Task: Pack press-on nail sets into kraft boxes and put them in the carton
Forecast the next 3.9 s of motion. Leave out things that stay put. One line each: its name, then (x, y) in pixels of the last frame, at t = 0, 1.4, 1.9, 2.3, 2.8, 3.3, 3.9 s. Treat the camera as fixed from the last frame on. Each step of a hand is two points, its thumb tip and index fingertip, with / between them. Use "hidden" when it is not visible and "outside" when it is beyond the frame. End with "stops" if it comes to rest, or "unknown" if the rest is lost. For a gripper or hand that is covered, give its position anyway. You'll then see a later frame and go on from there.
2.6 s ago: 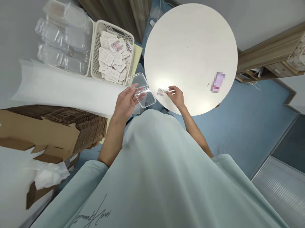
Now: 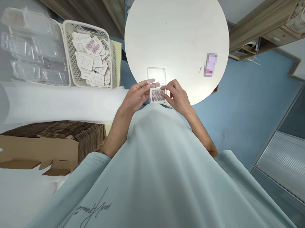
press-on nail set card: (158, 95) (160, 99) (159, 94) (157, 89) (155, 87) stops
left hand: (154, 84)/(155, 81) (155, 95)/(159, 96) (154, 91)/(158, 91) (151, 85)/(155, 86) (152, 88)/(156, 85) (152, 92)/(153, 84) (152, 95)/(150, 85)
right hand: (160, 94)/(159, 89) (169, 70)/(169, 79) (169, 85)/(168, 83) (164, 97)/(163, 92) (162, 93)/(166, 92) (160, 91)/(163, 97) (158, 93)/(161, 99)

